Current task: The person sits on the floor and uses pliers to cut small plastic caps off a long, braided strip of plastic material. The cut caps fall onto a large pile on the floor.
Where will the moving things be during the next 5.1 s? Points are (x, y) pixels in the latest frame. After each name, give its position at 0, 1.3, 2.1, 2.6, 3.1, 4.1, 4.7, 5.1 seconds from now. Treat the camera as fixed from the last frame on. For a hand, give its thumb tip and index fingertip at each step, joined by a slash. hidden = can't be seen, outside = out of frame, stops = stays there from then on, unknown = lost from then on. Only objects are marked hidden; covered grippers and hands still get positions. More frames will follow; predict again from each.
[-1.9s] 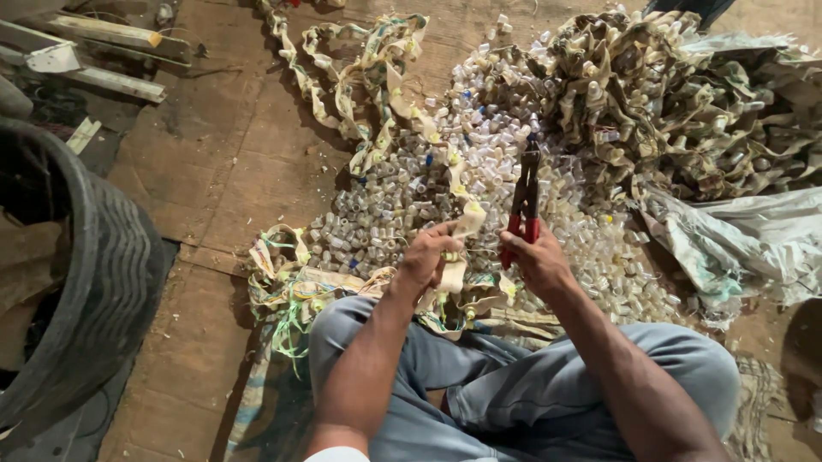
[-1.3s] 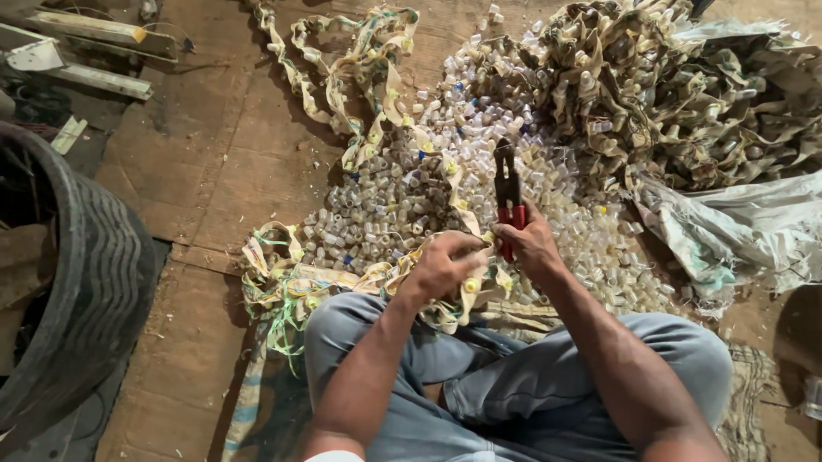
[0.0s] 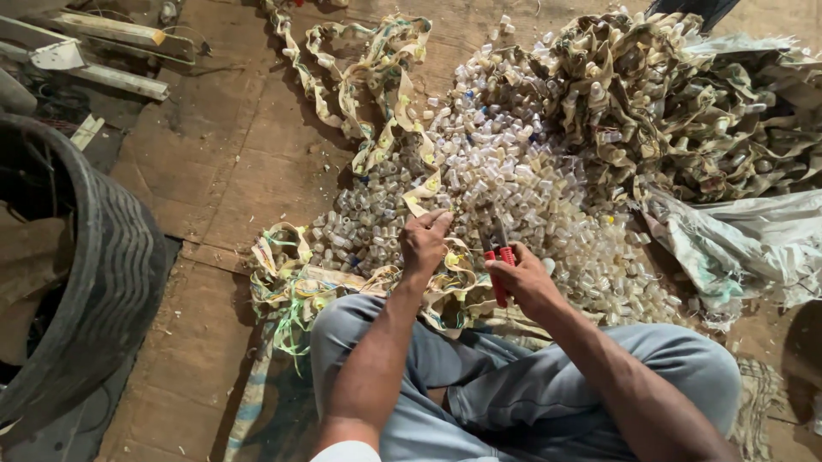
red-handled pliers: (498, 252) (481, 247) (479, 250) (494, 245) (504, 219) (511, 204) (513, 210) (503, 247)
long braided beige plastic strip: (420, 208) (417, 201) (425, 201) (422, 197) (456, 222) (447, 221) (449, 223) (434, 212)
left hand: (446, 215)/(443, 213) (444, 213)/(443, 208) (443, 223)/(445, 217) (440, 207)/(436, 230) (457, 240)/(459, 254) (477, 258)/(476, 240) (477, 247)/(477, 240) (455, 227)/(455, 224)
right hand: (490, 262)/(496, 261) (499, 284)/(491, 263) (494, 283)/(488, 282) (491, 260)/(505, 277) (500, 243)/(494, 227) (493, 240)/(506, 217) (493, 239)/(506, 226) (494, 259)/(493, 250)

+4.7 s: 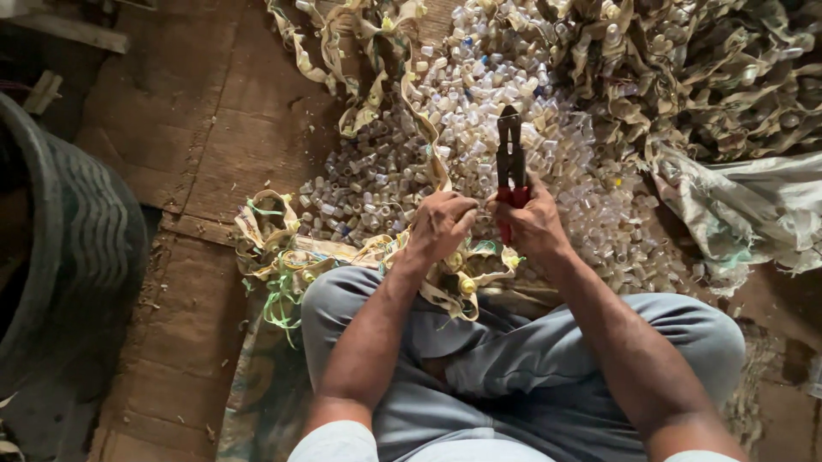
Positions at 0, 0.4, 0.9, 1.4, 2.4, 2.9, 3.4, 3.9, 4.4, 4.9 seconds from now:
red-handled pliers: (511, 172) (500, 211) (537, 172) (502, 207) (481, 219) (475, 214) (497, 193) (507, 181) (511, 170) (508, 178)
long braided beige plastic strip: (443, 186) (427, 175) (428, 171) (426, 167) (425, 166) (427, 165) (425, 174) (452, 181) (477, 199) (467, 187)
left hand: (472, 212)/(473, 204) (449, 190)/(449, 188) (446, 187)/(446, 185) (440, 181)/(439, 179) (432, 185)/(439, 186) (435, 182)/(437, 176) (423, 182)/(425, 183) (446, 199)/(438, 204) (481, 233)/(478, 231) (471, 221)/(475, 196)
right hand: (489, 204)/(503, 188) (490, 224)/(489, 214) (541, 205)/(534, 175) (519, 251)/(497, 226) (508, 253)/(484, 218) (485, 245)/(483, 250) (501, 223)/(495, 219) (496, 205)/(491, 201) (491, 199)/(501, 186) (488, 200)/(497, 188)

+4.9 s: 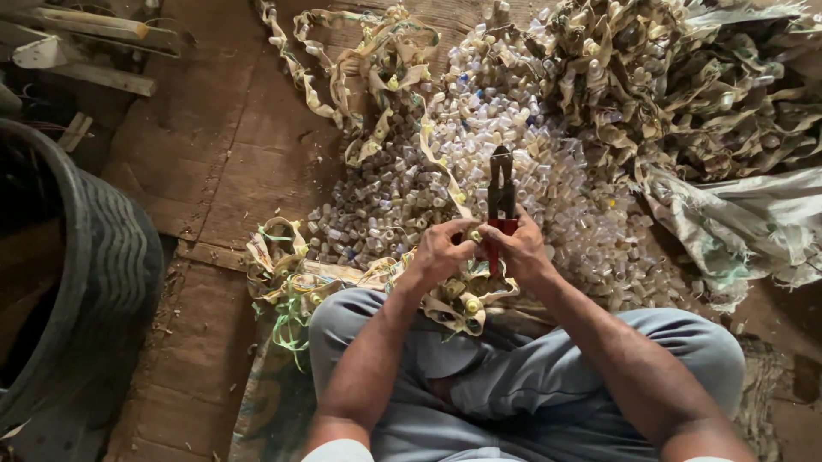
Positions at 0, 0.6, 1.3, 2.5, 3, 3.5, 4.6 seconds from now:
red-handled pliers: (501, 205) (508, 205) (505, 221) (481, 243) (474, 241) (473, 238) (501, 199)
long braided beige plastic strip: (464, 214) (461, 206) (443, 204) (418, 192) (423, 193) (428, 193) (466, 227)
left hand: (469, 247)/(472, 223) (485, 243)/(489, 223) (457, 220)/(456, 221) (431, 206)/(432, 203) (437, 208)/(436, 205) (433, 207)/(433, 203) (446, 240)/(458, 241)
right hand: (483, 226)/(492, 214) (491, 226)/(501, 217) (495, 223)/(500, 220) (496, 284)/(488, 273) (492, 280)/(483, 268) (473, 266)/(483, 278) (483, 228)/(493, 219)

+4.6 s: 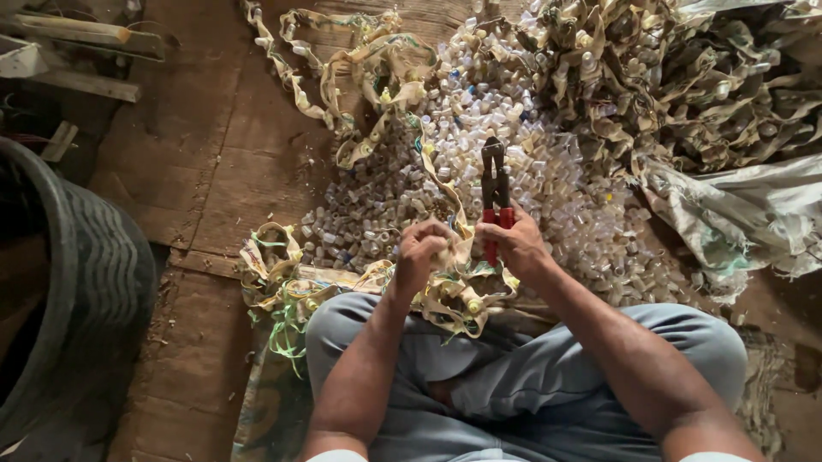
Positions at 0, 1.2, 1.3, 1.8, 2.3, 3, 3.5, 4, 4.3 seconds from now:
red-handled pliers: (496, 198) (481, 220) (484, 214) (480, 234) (474, 239) (470, 236) (492, 230) (503, 211) (511, 197)
long braided beige plastic strip: (461, 227) (419, 200) (418, 200) (413, 198) (414, 199) (417, 197) (418, 200) (451, 202) (468, 221)
left hand: (441, 241)/(454, 241) (442, 212)/(425, 213) (440, 210)/(423, 211) (433, 208)/(417, 209) (433, 212)/(419, 212) (434, 213)/(421, 209) (412, 203)/(417, 204) (448, 221)/(450, 207) (467, 245)/(467, 228)
right hand: (479, 228)/(489, 218) (486, 247)/(480, 226) (489, 251)/(480, 228) (493, 256)/(488, 246) (495, 279)/(482, 255) (469, 265)/(482, 272) (487, 247)/(497, 262) (495, 232)/(489, 226) (487, 224)/(492, 222)

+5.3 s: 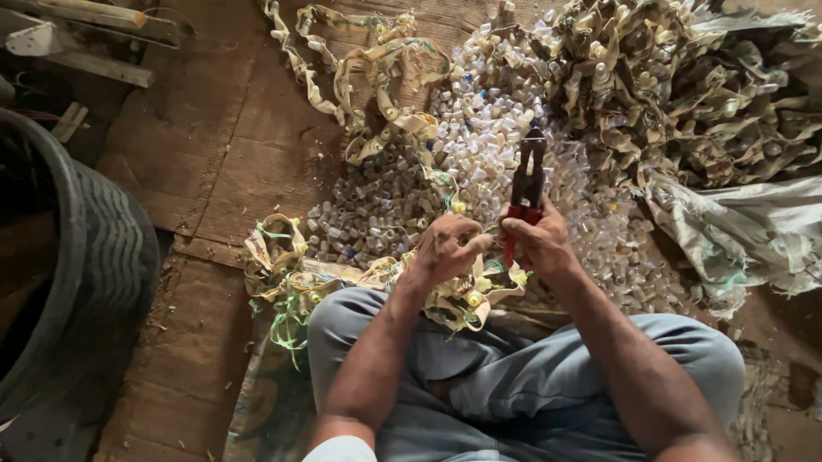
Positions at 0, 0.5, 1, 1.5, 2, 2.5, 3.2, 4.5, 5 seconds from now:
red-handled pliers: (527, 193) (490, 237) (524, 199) (497, 234) (487, 241) (483, 242) (526, 199) (527, 201) (511, 224)
long braided beige plastic strip: (461, 213) (440, 202) (444, 198) (438, 196) (437, 198) (438, 195) (452, 216) (454, 219) (450, 212)
left hand: (486, 242)/(479, 235) (448, 210)/(447, 212) (447, 208)/(447, 208) (439, 203)/(438, 205) (444, 207)/(443, 211) (433, 198)/(434, 199) (429, 221)/(439, 227) (473, 248)/(490, 232) (456, 215)/(452, 210)
right hand: (506, 221)/(511, 208) (489, 257)/(490, 255) (528, 231)/(519, 220) (516, 269)/(502, 236) (509, 275)/(492, 237) (481, 258)/(487, 274) (509, 226)/(504, 211) (505, 228)/(518, 214) (500, 241)/(501, 234)

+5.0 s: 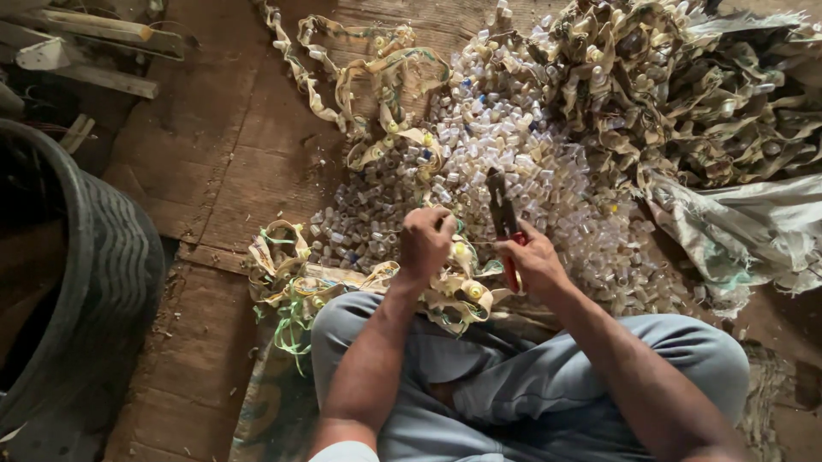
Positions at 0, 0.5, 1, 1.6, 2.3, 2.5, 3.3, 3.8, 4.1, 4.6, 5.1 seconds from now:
red-handled pliers: (506, 226) (508, 211) (504, 227) (478, 242) (488, 251) (501, 233) (521, 210) (499, 218) (517, 208) (508, 209) (520, 204)
long braided beige plastic strip: (446, 216) (440, 213) (435, 213) (438, 207) (436, 207) (435, 212) (466, 224) (453, 212) (463, 210) (466, 215) (457, 213)
left hand: (452, 218)/(448, 213) (443, 212)/(440, 207) (442, 210)/(438, 204) (447, 215)/(444, 209) (438, 205)/(437, 199) (433, 202)/(432, 197) (488, 264)/(488, 254) (463, 226)/(468, 221) (463, 236)/(462, 234) (478, 233)/(463, 204) (480, 236)/(480, 223)
right hand: (496, 243)/(496, 236) (511, 240)/(503, 218) (515, 269)/(496, 249) (500, 284)/(473, 244) (481, 258)/(482, 267) (491, 244)/(494, 254) (498, 231)/(501, 223) (479, 254)/(488, 233) (485, 239)/(501, 222) (489, 238)/(503, 227) (500, 226)/(513, 214)

